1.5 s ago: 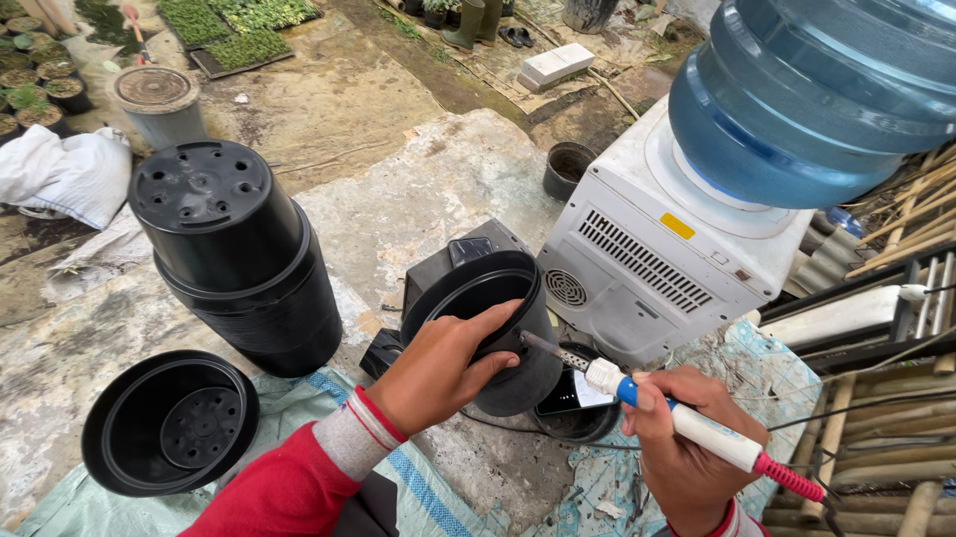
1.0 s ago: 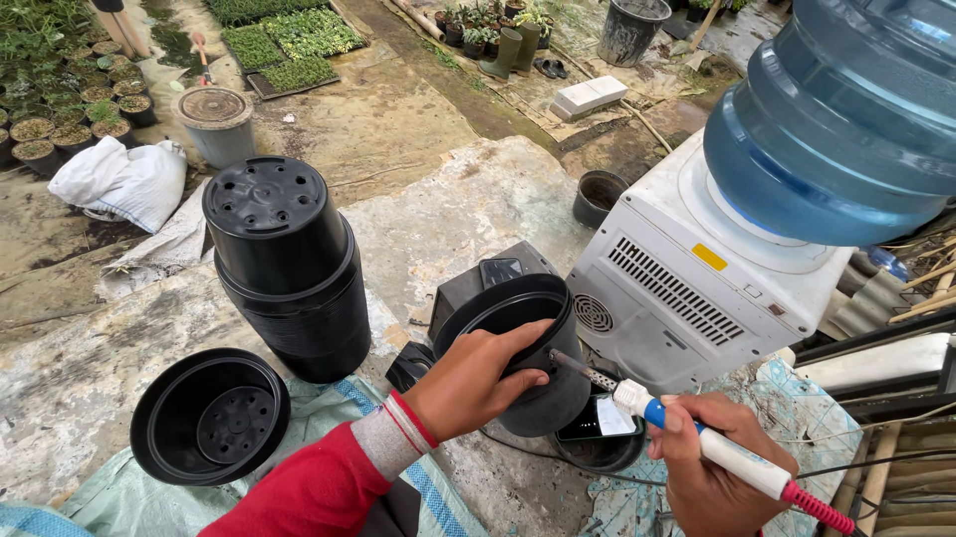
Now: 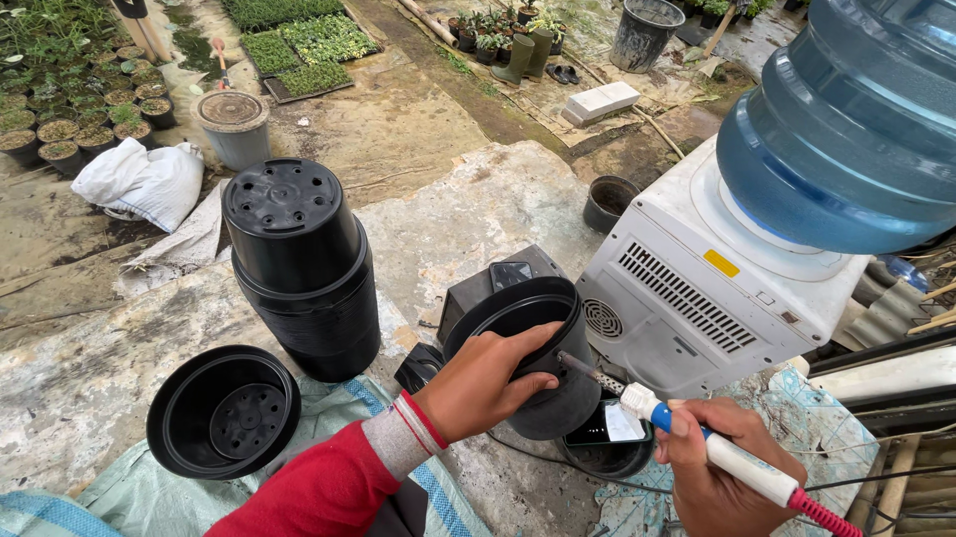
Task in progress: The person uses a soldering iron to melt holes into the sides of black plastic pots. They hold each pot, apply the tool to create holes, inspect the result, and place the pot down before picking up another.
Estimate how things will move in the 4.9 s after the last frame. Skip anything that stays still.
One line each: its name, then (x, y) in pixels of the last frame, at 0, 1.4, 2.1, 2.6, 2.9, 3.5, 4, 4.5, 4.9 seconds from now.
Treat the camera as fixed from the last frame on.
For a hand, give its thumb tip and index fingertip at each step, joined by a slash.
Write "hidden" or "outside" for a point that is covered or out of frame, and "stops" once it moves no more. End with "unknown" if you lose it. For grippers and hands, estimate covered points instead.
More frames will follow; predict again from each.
white and blue soldering iron: (696, 433) (687, 422) (679, 414) (788, 414) (764, 360) (720, 370) (716, 368) stops
worn gray-black pot with side holes: (527, 362) (524, 351) (519, 347) (532, 327) (583, 318) (620, 328) (613, 326) stops
glossy black plastic pot: (511, 319) (509, 309) (505, 305) (506, 282) (528, 280) (554, 277) (547, 286) stops
left hand: (555, 381)/(568, 319) (552, 372)/(563, 310) (548, 368)/(557, 307) (537, 337)/(530, 284) (545, 347)/(545, 288) (538, 338)/(567, 304) (518, 318)/(553, 359) (519, 316)/(529, 355) (517, 315)/(540, 345)
right hand: (680, 409)/(683, 410) (671, 398)/(676, 398) (662, 390)/(671, 389) (806, 411)/(797, 390) (743, 363)/(739, 347) (689, 370)/(708, 320) (688, 369)/(704, 315) (677, 369)/(712, 318) (680, 367)/(707, 320)

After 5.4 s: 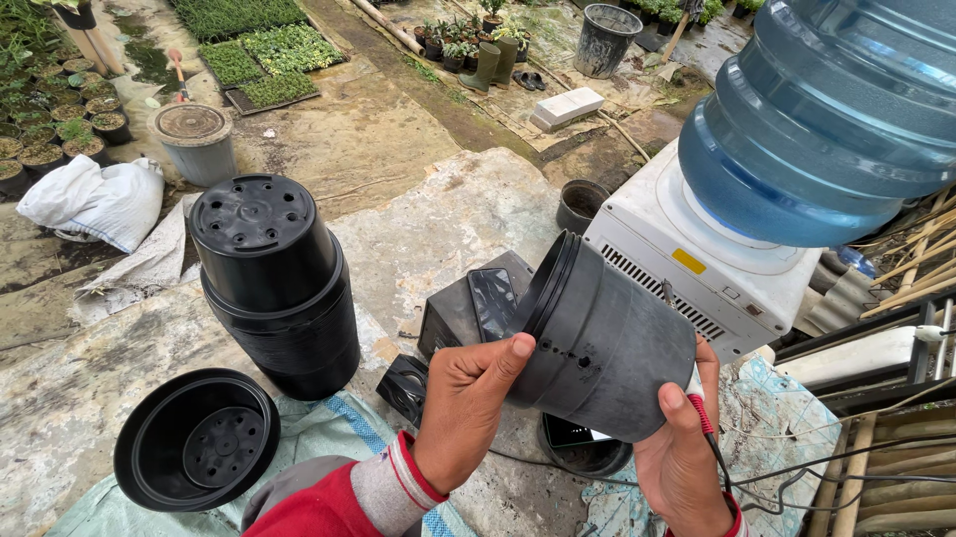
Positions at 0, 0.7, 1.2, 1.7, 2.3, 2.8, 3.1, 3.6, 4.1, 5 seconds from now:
white and blue soldering iron: (695, 377) (692, 379) (670, 370) (743, 438) (703, 459) (697, 456) (693, 456) (682, 455) stops
worn gray-black pot with side holes: (600, 342) (601, 343) (534, 372) (494, 349) (505, 386) (501, 386) (508, 389) (499, 386) (496, 390) (519, 391)
glossy black plastic pot: (536, 301) (537, 299) (470, 324) (473, 305) (496, 338) (493, 338) (496, 338) (490, 339) (488, 341) (505, 340)
left hand: (524, 338)/(495, 396) (526, 348)/(534, 380) (502, 334)/(514, 309) (488, 353)/(487, 318) (507, 394)/(506, 371) (510, 397)/(510, 374) (511, 396)/(511, 374) (509, 400)/(510, 376) (507, 404)/(508, 376) (519, 391)/(517, 351)
right hand: (668, 381)/(687, 337) (663, 380)/(685, 341) (573, 474)/(651, 367) (773, 432)/(748, 435) (735, 450)/(720, 449) (728, 445)/(710, 447) (722, 447)/(706, 447) (707, 447)/(693, 441) (701, 446)/(688, 441) (706, 456)/(695, 446)

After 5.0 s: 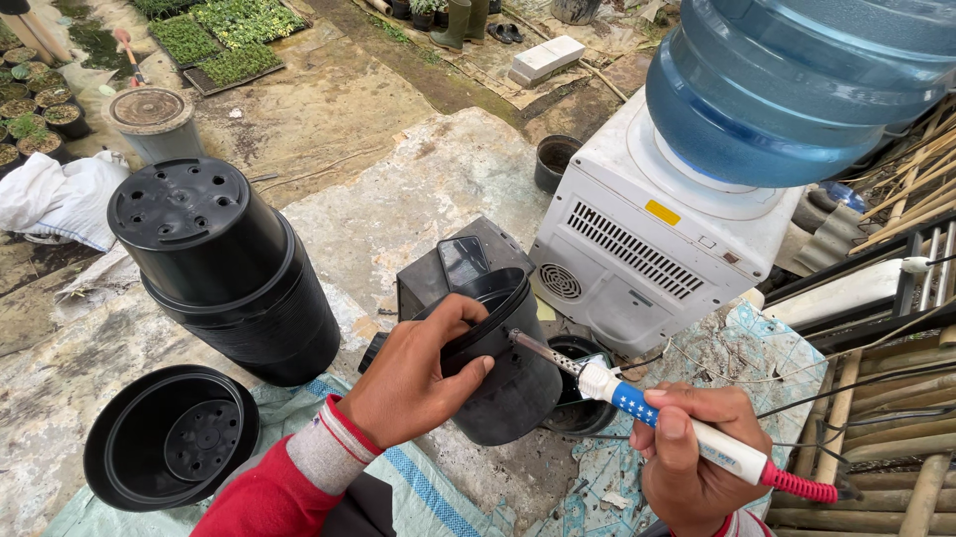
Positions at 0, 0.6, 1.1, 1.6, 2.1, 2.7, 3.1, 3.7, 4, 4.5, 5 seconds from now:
white and blue soldering iron: (654, 413) (663, 406) (662, 407) (656, 405) (656, 405) (672, 404) (741, 334) (682, 328) (672, 325) stops
worn gray-black pot with side holes: (490, 359) (476, 358) (470, 358) (468, 361) (468, 362) (484, 355) (518, 303) (574, 302) (564, 309) stops
glossy black plastic pot: (472, 309) (460, 308) (459, 310) (456, 313) (456, 314) (470, 305) (480, 265) (501, 266) (489, 280) (475, 272) (492, 277)
left hand: (489, 360)/(486, 319) (486, 375)/(508, 307) (491, 380)/(514, 311) (489, 384)/(512, 315) (488, 384)/(513, 316) (493, 374)/(514, 308) (488, 339)/(479, 271) (491, 344)/(500, 355) (469, 335)/(503, 355) (452, 335)/(465, 330) (486, 359)/(495, 335)
right hand: (677, 409)/(670, 400) (685, 398)/(676, 394) (685, 393)/(674, 393) (675, 392)/(666, 390) (674, 391)/(665, 390) (693, 391)/(679, 389) (765, 360)/(746, 326) (626, 355)/(674, 287) (622, 352)/(660, 284) (608, 361)/(668, 282) (613, 358)/(667, 285)

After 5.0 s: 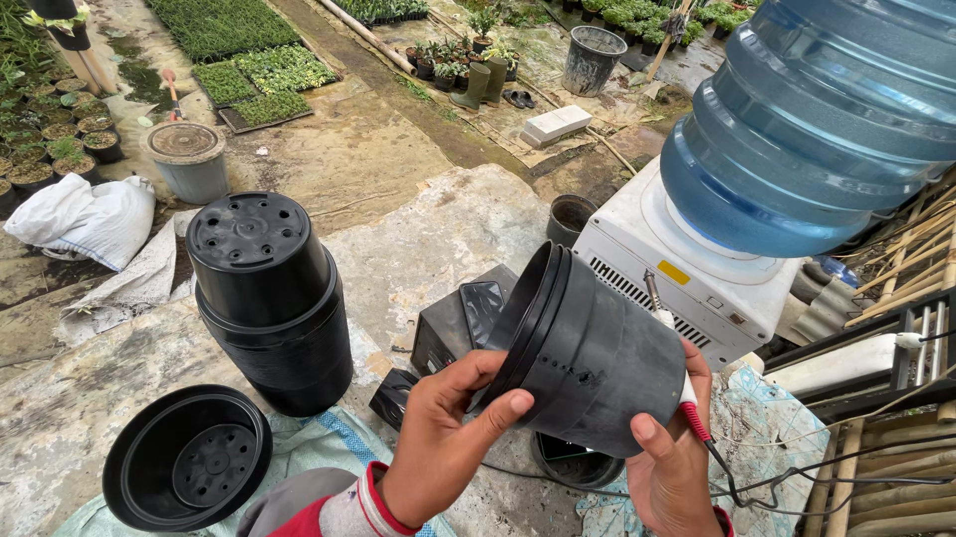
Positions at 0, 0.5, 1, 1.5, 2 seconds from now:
white and blue soldering iron: (684, 379) (690, 369) (704, 355) (699, 354) (683, 389)
left hand: (521, 398)/(528, 377) (495, 369)/(515, 359) (495, 362)/(517, 350) (497, 378)/(516, 362) (514, 397)/(531, 373)
right hand: (632, 406)/(677, 344) (620, 407)/(682, 341) (633, 414)/(695, 339) (635, 418)/(692, 332) (663, 396)/(651, 347)

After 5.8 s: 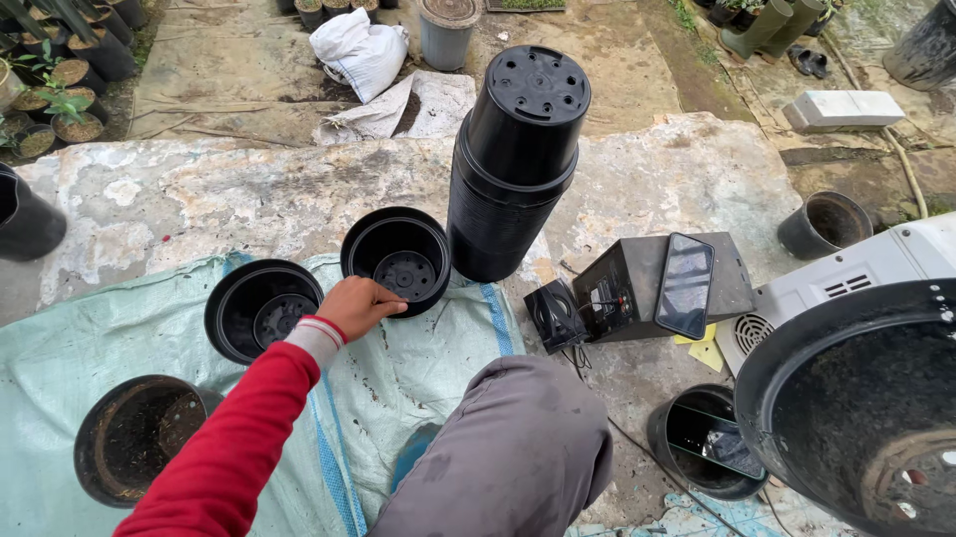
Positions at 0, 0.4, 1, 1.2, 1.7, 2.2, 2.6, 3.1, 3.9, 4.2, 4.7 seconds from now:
white and blue soldering iron: hidden hidden outside outside (952, 484) (937, 471) outside outside outside stops
worn gray-black pot with side holes: hidden hidden (828, 391) (858, 400) (825, 389) (808, 388) (765, 295) (671, 350) (680, 355) stops
glossy black plastic pot: (396, 261) (396, 257) (642, 218) (807, 281) (794, 316) (773, 318) (769, 241) (693, 297) (703, 308) stops
left hand: (408, 304)/(406, 298) (406, 300)/(403, 293) (520, 247)/(535, 246) (647, 279)/(659, 281) (702, 361)/(712, 373) (739, 428)/(739, 392) (729, 327)/(726, 284) (665, 362)/(674, 333) (676, 379)/(690, 349) stops

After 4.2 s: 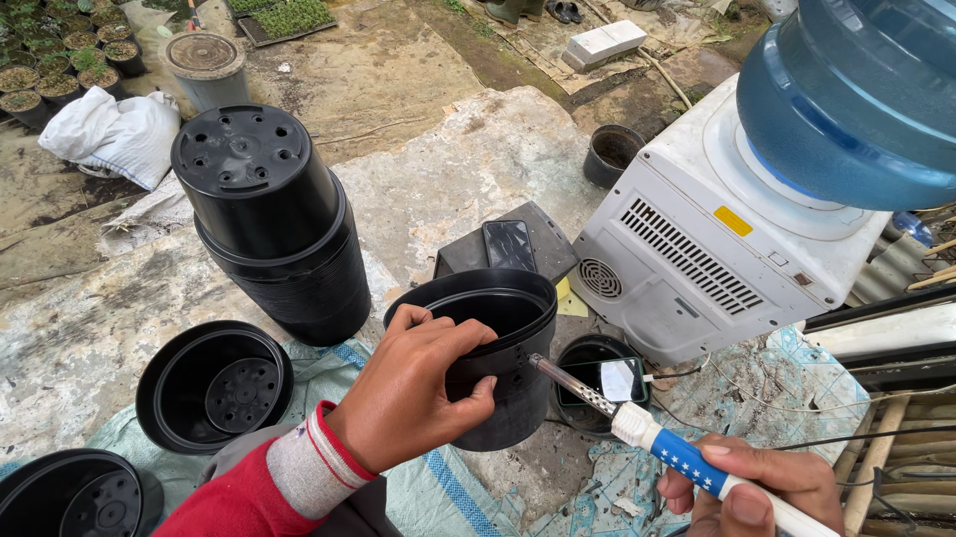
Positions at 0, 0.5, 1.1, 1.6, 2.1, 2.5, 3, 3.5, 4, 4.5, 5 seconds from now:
white and blue soldering iron: (713, 476) (710, 474) (707, 476) (704, 474) (699, 470) (696, 472) (690, 473) (717, 481) (739, 368) (747, 358) (734, 355)
worn gray-black pot with side holes: (482, 362) (484, 364) (481, 368) (481, 367) (480, 364) (478, 363) (480, 361) (495, 359) (555, 317) (637, 328) (617, 329)
glossy black plastic pot: (474, 312) (474, 313) (471, 318) (472, 317) (471, 315) (469, 314) (471, 313) (484, 310) (503, 265) (561, 276) (542, 285)
left hand: (489, 388)/(490, 347) (491, 391)/(491, 351) (489, 394)/(491, 354) (492, 395)/(495, 353) (491, 392)/(497, 352) (488, 390)/(494, 352) (488, 391)/(493, 353) (492, 391)/(494, 357) (501, 371)/(487, 336) (520, 350)/(553, 340) (497, 330)/(538, 355)
right hand: (752, 489)/(717, 445) (745, 484)/(723, 443) (741, 480)/(728, 444) (732, 477)/(714, 436) (730, 473)/(720, 437) (722, 476)/(711, 436) (713, 480)/(690, 438) (764, 486)/(738, 452) (684, 412)/(722, 369) (685, 402)/(745, 326) (667, 397)/(730, 326)

